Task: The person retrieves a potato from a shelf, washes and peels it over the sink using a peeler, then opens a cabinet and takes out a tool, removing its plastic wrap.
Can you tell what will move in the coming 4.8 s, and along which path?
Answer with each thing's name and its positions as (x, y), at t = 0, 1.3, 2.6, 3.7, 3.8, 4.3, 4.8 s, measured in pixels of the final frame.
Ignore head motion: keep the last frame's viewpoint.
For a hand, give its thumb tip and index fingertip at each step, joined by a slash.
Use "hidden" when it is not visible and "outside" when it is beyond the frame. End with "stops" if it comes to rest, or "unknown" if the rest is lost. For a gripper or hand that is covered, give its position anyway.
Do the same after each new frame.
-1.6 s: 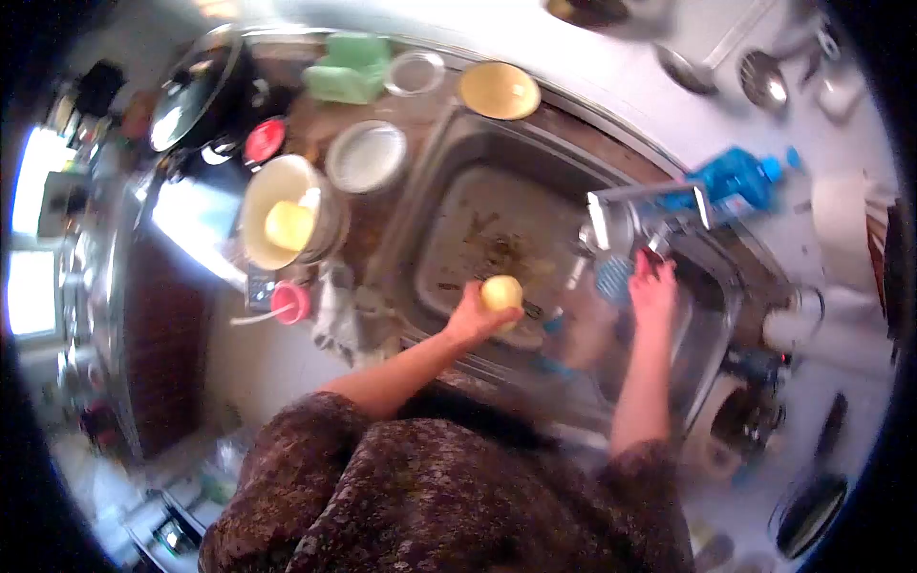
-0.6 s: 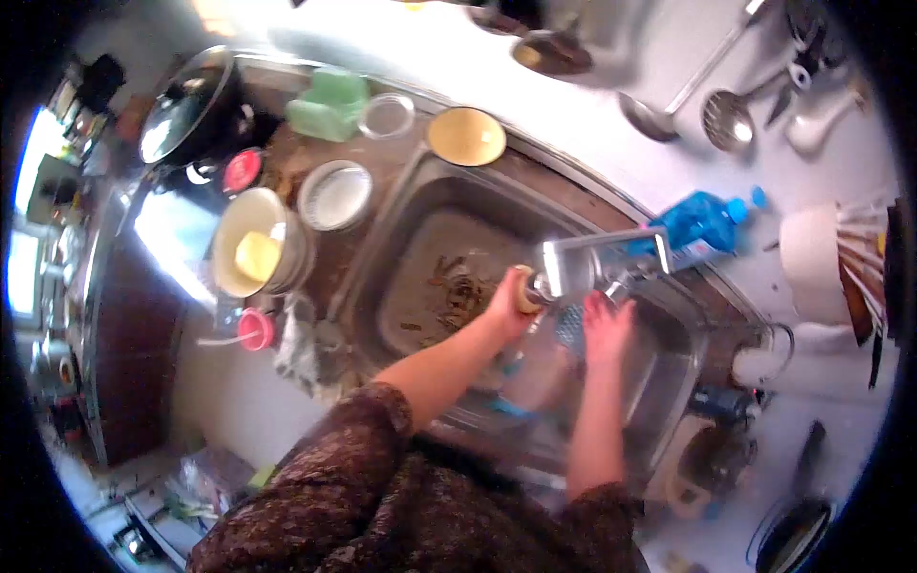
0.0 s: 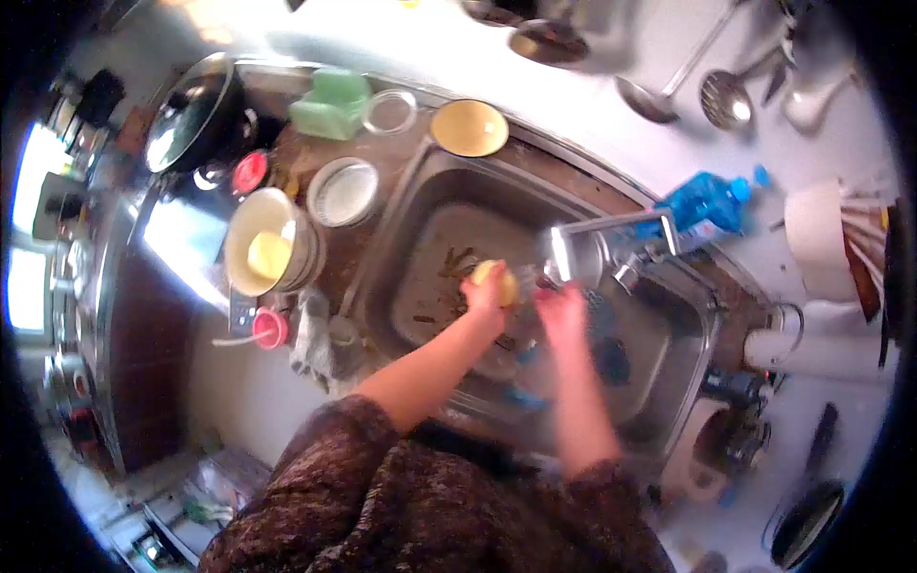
peeled potato: (496, 282) (477, 333) (414, 365) (392, 374) (391, 364) (386, 387) (390, 389)
chrome faucet handle: (628, 274) (642, 262) hidden hidden hidden hidden hidden
left hand: (502, 264)/(480, 276) (468, 303)/(484, 324) (419, 341)/(440, 360) (396, 355)/(402, 368) (392, 342)/(401, 357) (381, 366)/(396, 373) (388, 395)/(385, 361)
right hand: (570, 276)/(556, 271) (632, 280)/(610, 282) (417, 382)/(436, 371) (522, 501)/(540, 487) (524, 502)/(541, 488) (513, 499)/(537, 475) (491, 501)/(518, 463)

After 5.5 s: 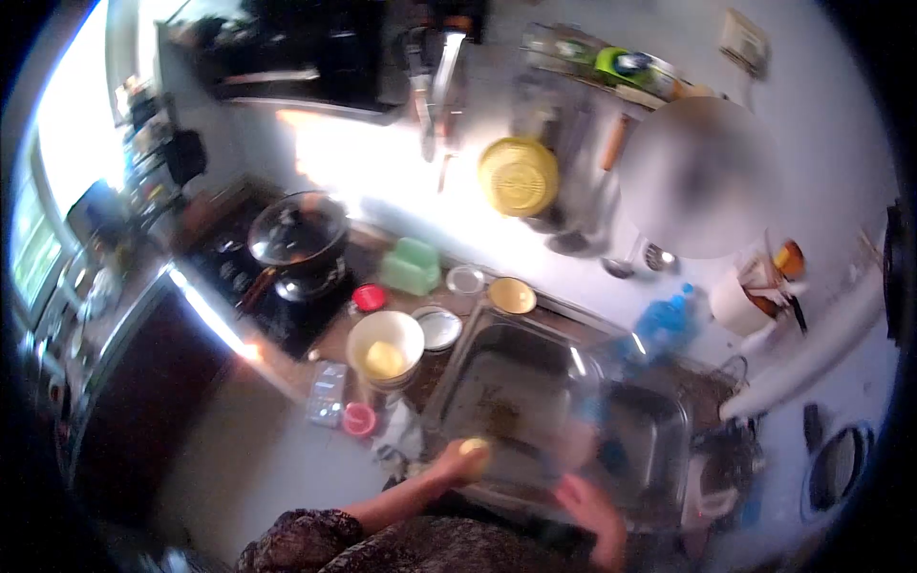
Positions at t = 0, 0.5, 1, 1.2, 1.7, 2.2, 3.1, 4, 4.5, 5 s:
peeled potato: (474, 456) (429, 473) (354, 532) (342, 542) outside outside outside (146, 500) (110, 466) (111, 469)
left hand: (485, 444)/(482, 450) (438, 480)/(426, 461) (353, 526)/(344, 521) (334, 536)/(330, 530) outside outside outside (133, 495)/(146, 501) (99, 463)/(110, 467) (101, 470)/(112, 473)
right hand: (557, 497)/(562, 481) (513, 473)/(512, 458) (522, 434)/(494, 415) (515, 438)/(512, 424) (390, 510)/(392, 487) (312, 523)/(311, 493) (285, 538)/(290, 512) (179, 402)/(185, 389) (127, 372)/(136, 373) (124, 347)/(133, 342)

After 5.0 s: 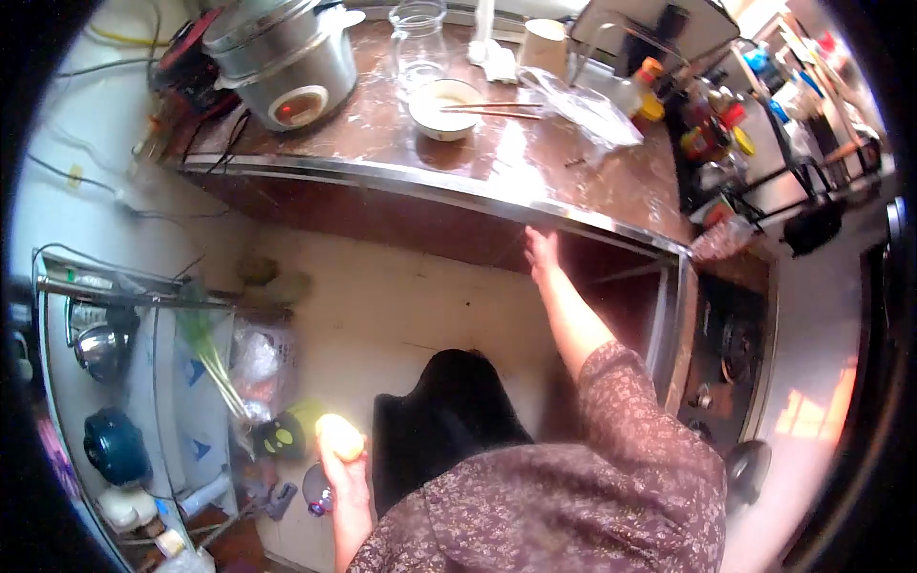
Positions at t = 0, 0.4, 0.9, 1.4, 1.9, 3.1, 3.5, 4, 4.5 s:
peeled potato: (341, 437) (361, 435) (345, 437) (337, 453) (332, 459) (361, 439) (411, 401) (454, 436) (474, 509)
dark red cabinet door: (458, 236) (454, 237) (446, 230) (435, 250) (383, 278) (452, 245) (540, 414) stops
left hand: (317, 430)/(331, 424) (341, 430)/(349, 425) (327, 432)/(334, 428) (313, 448)/(327, 442) (310, 453)/(323, 447) (342, 427)/(354, 425) (407, 384)/(410, 385) (465, 426)/(455, 420) (486, 505)/(478, 498)
right hand: (525, 228)/(539, 225) (513, 225)/(537, 218) (528, 214)/(525, 212) (507, 282)/(492, 285) (390, 352)/(380, 351) (517, 256)/(508, 263) (551, 346)/(547, 343) (580, 508)/(579, 505) (592, 533)/(594, 532)

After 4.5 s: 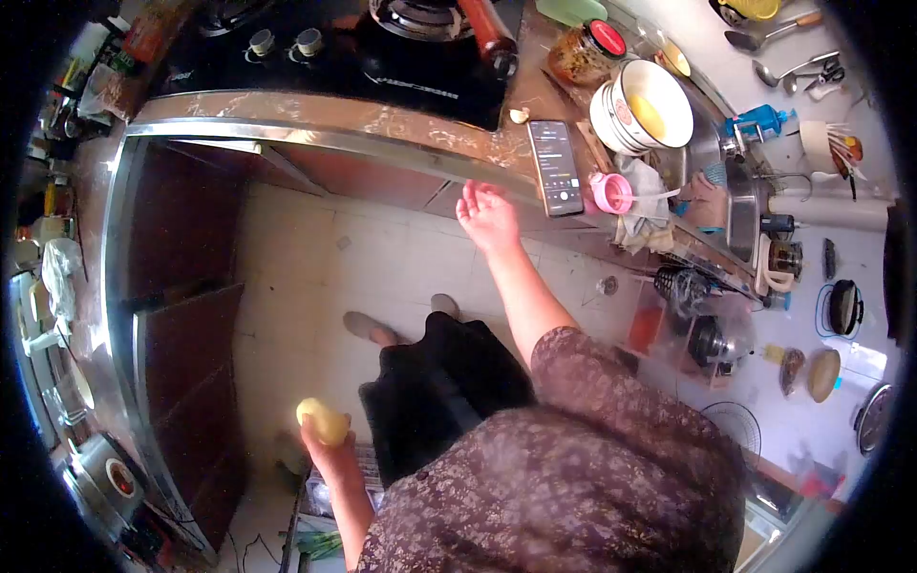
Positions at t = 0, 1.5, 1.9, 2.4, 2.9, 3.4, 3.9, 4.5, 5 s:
peeled potato: (322, 421) (373, 407) (370, 405) (369, 406) (375, 411) (383, 413) (388, 415) (375, 436) (353, 457)
yellow tool in plastic wrap: hidden (505, 280) (505, 280) (528, 290) (529, 292) (521, 293) (533, 299) (472, 302) (354, 230)
dark red cabinet door: (502, 205) (545, 289) (547, 291) (570, 271) (570, 271) (570, 271) (583, 285) (567, 261) (567, 261)
left hand: (303, 417)/(318, 407) (356, 403)/(363, 395) (375, 408)/(359, 397) (351, 406)/(358, 398) (355, 412)/(362, 405) (360, 411)/(369, 402) (361, 408)/(374, 400) (349, 428)/(355, 414) (323, 448)/(335, 427)
right hand: (483, 191)/(486, 185) (542, 340)/(542, 348) (561, 323)/(568, 333) (545, 308)/(546, 298) (556, 303)/(557, 297) (549, 305)/(554, 302) (582, 357)/(588, 350) (518, 362)/(514, 364) (432, 304)/(436, 301)

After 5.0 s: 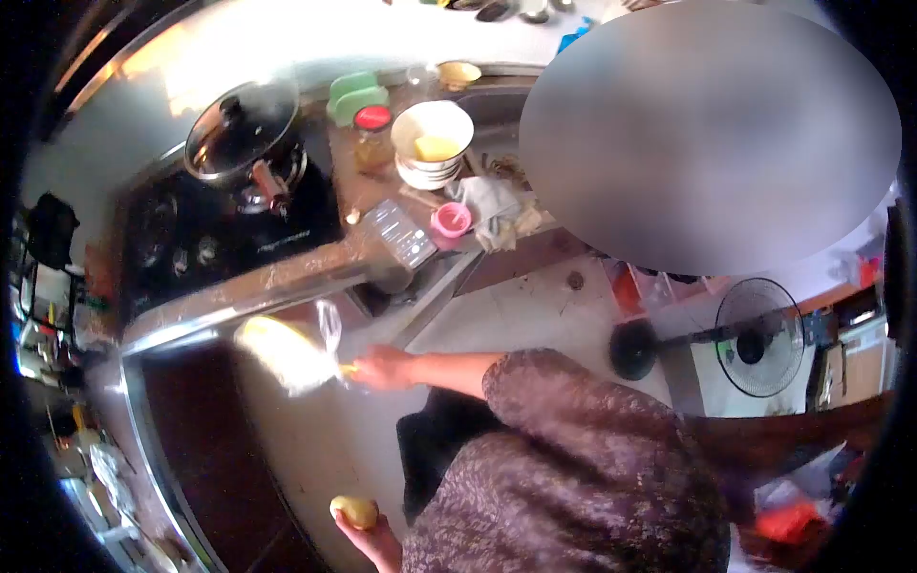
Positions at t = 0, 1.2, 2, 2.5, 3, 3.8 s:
peeled potato: (354, 511) (485, 359) (565, 167) (458, 92) (450, 108) (565, 95)
yellow tool in plastic wrap: (287, 354) (647, 182) (652, 161) (623, 135) (614, 142) (593, 149)
left hand: (335, 515)/(345, 501) (447, 360)/(444, 359) (547, 180)/(521, 188) (459, 105)/(421, 101) (449, 124)/(419, 109) (626, 188)/(617, 202)
right hand: (357, 378)/(363, 375) (667, 239)/(650, 253) (673, 210)/(659, 222) (649, 177)/(637, 188) (635, 182)/(628, 185) (625, 206)/(622, 190)

